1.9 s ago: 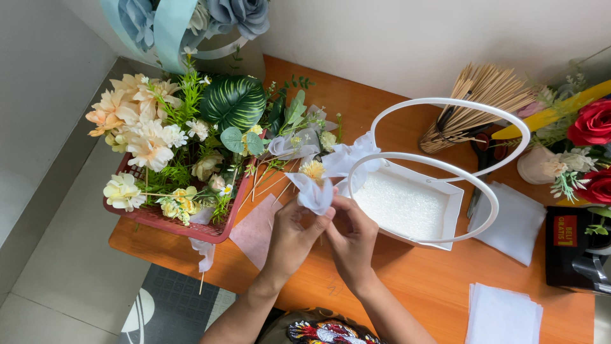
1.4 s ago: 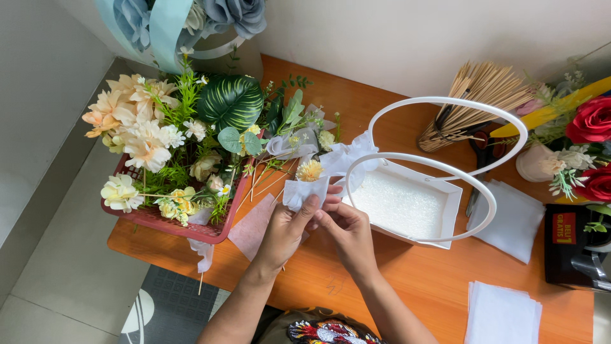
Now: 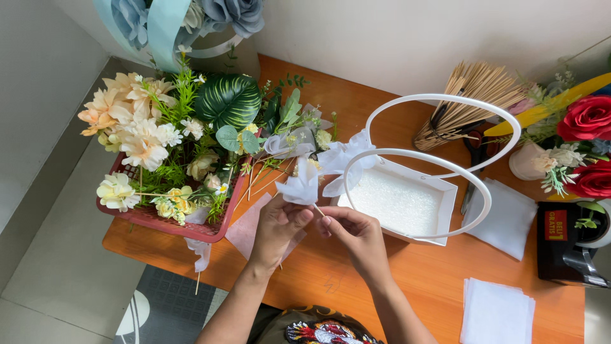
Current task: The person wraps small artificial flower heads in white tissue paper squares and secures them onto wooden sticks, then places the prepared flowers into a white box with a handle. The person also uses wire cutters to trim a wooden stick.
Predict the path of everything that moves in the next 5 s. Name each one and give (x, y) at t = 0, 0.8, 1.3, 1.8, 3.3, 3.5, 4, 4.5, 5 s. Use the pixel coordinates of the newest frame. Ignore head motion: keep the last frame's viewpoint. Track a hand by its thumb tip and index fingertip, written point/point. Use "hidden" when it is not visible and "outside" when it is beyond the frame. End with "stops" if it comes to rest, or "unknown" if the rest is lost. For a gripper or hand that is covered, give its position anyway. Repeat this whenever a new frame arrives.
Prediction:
white tissue flower on a wooden stick: (301, 185) (308, 168) (332, 187) (333, 188) (337, 178) stops
white tissue flower on a wooden stick: (279, 145) (279, 145) (279, 145) (279, 145) (279, 145) (279, 145) (279, 145) (277, 145) (272, 162)
left hand: (316, 210)/(312, 201) (326, 189)/(327, 181) (347, 192)/(342, 176) (353, 191)/(349, 179) (355, 194)/(346, 179) (345, 217)/(332, 184) (261, 190)/(264, 179) (253, 198)/(251, 175) (271, 195)/(264, 178)
right hand: (320, 219)/(318, 209) (372, 182)/(351, 161) (371, 187)/(360, 180) (353, 195)/(351, 191) (355, 195)/(354, 192) (354, 194)/(352, 188) (310, 230)/(307, 224) (275, 166)/(271, 149) (290, 207)/(283, 184)

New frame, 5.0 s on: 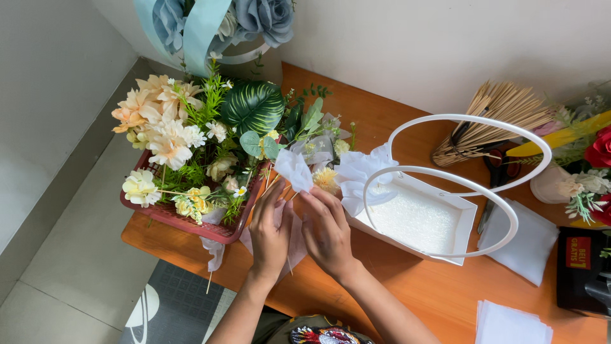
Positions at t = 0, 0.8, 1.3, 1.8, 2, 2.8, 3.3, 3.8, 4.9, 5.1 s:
white tissue flower on a wooden stick: (294, 170) (291, 184) (310, 183) (317, 198) (322, 201) (321, 220) (325, 200) (324, 202) (328, 192) (320, 186)
left hand: (289, 202)/(284, 184) (315, 208)/(321, 202) (312, 203)/(325, 202) (328, 220)/(327, 201) (321, 212)/(327, 212) (344, 268)/(355, 220) (334, 208)/(338, 200) (321, 194)/(326, 188) (337, 215)/(338, 212) (337, 216)/(339, 211)
right hand: (308, 215)/(304, 192) (312, 221)/(315, 207) (314, 228)/(314, 213) (329, 220)/(326, 220) (330, 224)/(325, 224) (327, 232)/(325, 245) (329, 221)/(329, 217) (329, 221)/(330, 238) (344, 227)/(333, 224) (347, 232)/(343, 226)

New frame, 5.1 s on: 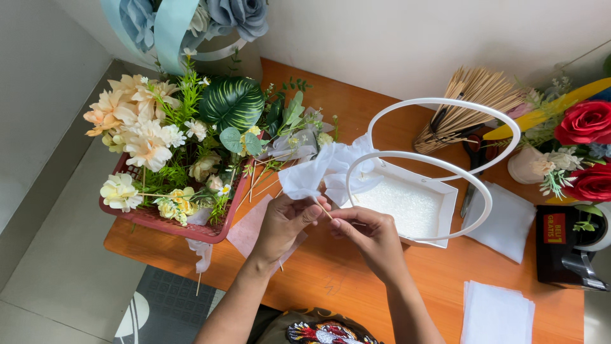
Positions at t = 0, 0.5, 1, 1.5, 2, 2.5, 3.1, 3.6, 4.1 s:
white tissue flower on a wooden stick: (305, 178) (294, 183) (329, 181) (338, 191) (336, 192) (344, 203) (339, 201) (345, 204) (345, 211)
left hand: (323, 207)/(324, 201) (314, 197)/(319, 194) (346, 196)/(339, 187) (342, 200)/(340, 201) (339, 193)/(341, 192) (347, 206)/(349, 205) (350, 211)/(344, 198) (333, 199)/(343, 193) (333, 188)/(342, 177)
right hand: (333, 222)/(329, 216) (372, 208)/(353, 201) (381, 203)/(353, 179) (361, 206)/(355, 196) (361, 207)/(356, 208) (366, 214)/(360, 214) (365, 212)/(361, 212) (363, 211)/(358, 210) (368, 210)/(365, 203)

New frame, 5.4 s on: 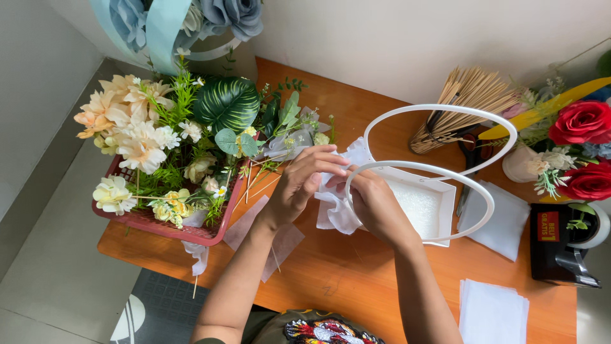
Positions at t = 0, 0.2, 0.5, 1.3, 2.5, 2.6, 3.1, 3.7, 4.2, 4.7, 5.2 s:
white tissue flower on a wooden stick: hidden hidden hidden (287, 149) (287, 149) (287, 149) (287, 142) (284, 157) (269, 167) (267, 171) (289, 173)
white box with loop handles: (397, 202) (397, 202) (397, 202) (395, 204) (371, 208) stops
left hand: (319, 175)/(347, 175) (304, 175)/(338, 181) (316, 190)/(331, 184) (338, 237)/(339, 218) (270, 165)/(277, 155) (270, 165)/(276, 154) (276, 166)/(281, 156) (280, 188)/(281, 173) (271, 201)/(266, 193) (262, 204)/(258, 187) (287, 196)/(281, 181)
right hand: (353, 189)/(335, 188) (373, 187)/(356, 188) (368, 180)/(345, 169) (459, 209)/(450, 183) (425, 267)/(436, 230) (445, 274)/(458, 240) (416, 292)/(412, 267) (309, 267)/(296, 249) (271, 192)/(273, 170) (291, 191)/(293, 166) (286, 208)/(290, 206)

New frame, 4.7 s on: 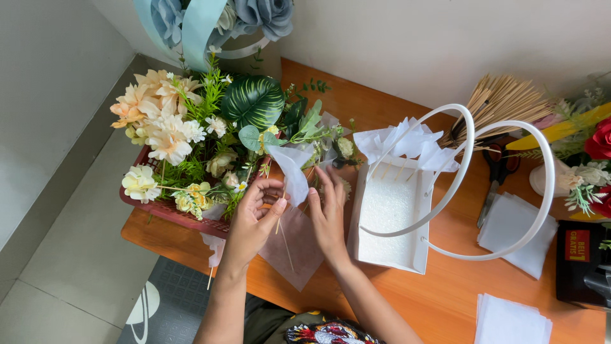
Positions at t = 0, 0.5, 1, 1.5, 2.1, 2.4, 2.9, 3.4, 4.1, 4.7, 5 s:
white tissue flower on a wooden stick: (291, 169) (313, 172) (300, 161) (295, 170) (302, 182) (315, 182) (308, 177) (306, 177) (299, 176) stops
left hand: (284, 201)/(281, 185) (310, 195)/(304, 180) (303, 175)/(295, 166) (298, 183)/(293, 181) (301, 196)/(295, 194) (309, 195)/(305, 188) (301, 189)/(278, 165) (304, 193)/(272, 165) (298, 192)/(272, 164) (304, 182)/(301, 181) (307, 179)/(304, 178)
right hand: (313, 190)/(317, 165) (308, 207)/(312, 205) (301, 210)/(304, 205) (305, 192)/(310, 175) (334, 173)/(326, 165) (313, 188)/(337, 158) (291, 204)/(308, 180) (347, 181)/(346, 167) (326, 195)/(330, 161) (306, 196)/(327, 176) (305, 191)/(300, 196)

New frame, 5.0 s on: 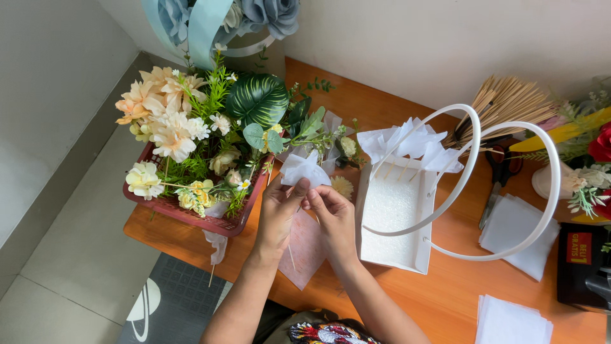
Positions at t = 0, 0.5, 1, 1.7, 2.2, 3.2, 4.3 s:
white tissue flower on a wooden stick: (304, 171) (301, 178) (307, 176) (313, 186) (304, 163) (351, 147) (377, 170)
left hand: (312, 177)/(309, 176) (312, 177)/(308, 180) (287, 167)/(305, 174) (302, 174)/(338, 171) (308, 181)/(308, 183) (360, 173)/(361, 176) (362, 173)/(366, 175)
right hand: (309, 189)/(304, 194) (312, 192)/(311, 197) (317, 191)/(313, 196) (317, 197)/(315, 204) (328, 191)/(309, 192) (418, 280)/(402, 278) (398, 192)/(396, 192)

